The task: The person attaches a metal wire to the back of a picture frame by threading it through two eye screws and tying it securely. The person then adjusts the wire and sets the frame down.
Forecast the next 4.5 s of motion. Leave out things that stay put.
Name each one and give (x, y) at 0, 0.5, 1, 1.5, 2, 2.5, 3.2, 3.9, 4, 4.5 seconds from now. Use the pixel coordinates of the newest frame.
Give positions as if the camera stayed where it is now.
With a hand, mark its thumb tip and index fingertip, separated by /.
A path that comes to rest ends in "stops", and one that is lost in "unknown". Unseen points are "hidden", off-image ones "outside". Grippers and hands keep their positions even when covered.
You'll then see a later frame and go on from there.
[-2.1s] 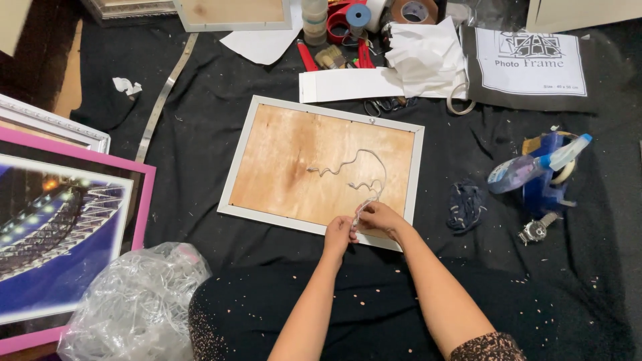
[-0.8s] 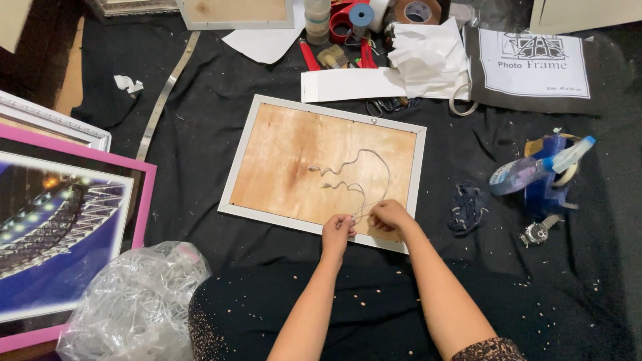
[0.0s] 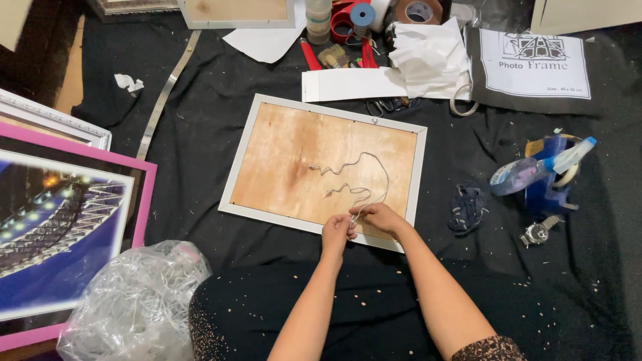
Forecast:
right hand: (359, 220)/(348, 213) (362, 200)/(369, 212) (405, 164)/(389, 161) (357, 213)/(357, 208) (354, 217)/(349, 208) (362, 212)/(361, 214) (371, 201)/(369, 199) (360, 212)/(355, 208) (359, 219)/(355, 214) (365, 194)/(367, 201)

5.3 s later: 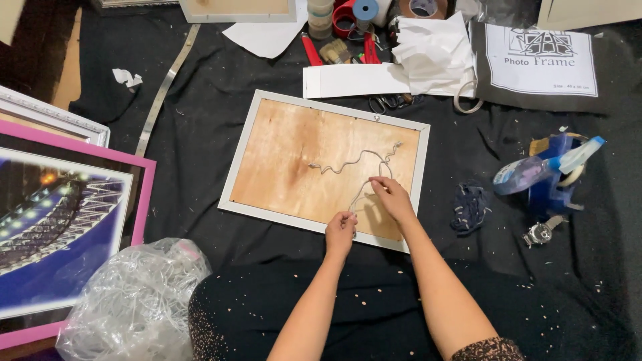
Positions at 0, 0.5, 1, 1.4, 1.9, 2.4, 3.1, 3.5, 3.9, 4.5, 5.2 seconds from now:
thin gray hanging wire: (371, 178) (371, 177) (368, 179) (367, 180) (368, 180) (371, 185) (358, 186) (362, 196) (374, 201) (368, 212) (328, 235)
left hand: (353, 218)/(356, 218) (355, 218)/(359, 221) (353, 216)/(357, 219) (349, 216)/(353, 218) (357, 219)/(356, 216) (345, 209)/(345, 210) (334, 219)/(330, 204) (360, 234)/(357, 232) (367, 249)/(351, 202) (357, 231)/(357, 238) (303, 211)/(315, 219)
right hand: (369, 181)/(367, 178) (352, 210)/(353, 213) (350, 212)/(351, 211) (355, 208)/(358, 211) (362, 204)/(365, 208) (367, 203)/(370, 209) (365, 196)/(364, 200) (394, 178)/(391, 182) (364, 221)/(367, 222) (411, 176)/(403, 178) (332, 241)/(332, 237)

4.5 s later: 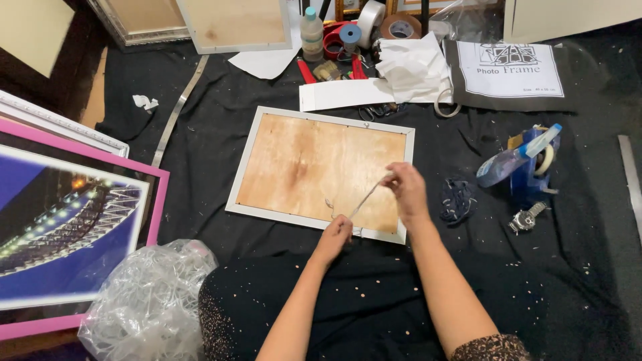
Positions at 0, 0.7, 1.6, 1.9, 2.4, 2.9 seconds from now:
thin gray hanging wire: (361, 204) (326, 228) (439, 139) (435, 166) stops
left hand: (352, 222)/(353, 229) (302, 205)/(313, 211) (324, 216)/(324, 215) (319, 218)/(307, 216) (246, 192)/(229, 181) (249, 204)/(236, 202)
right hand: (394, 165)/(388, 168) (330, 233)/(330, 231) (449, 143)/(446, 152) (427, 177)/(437, 172) (400, 194)/(418, 193) (407, 194)/(422, 191)

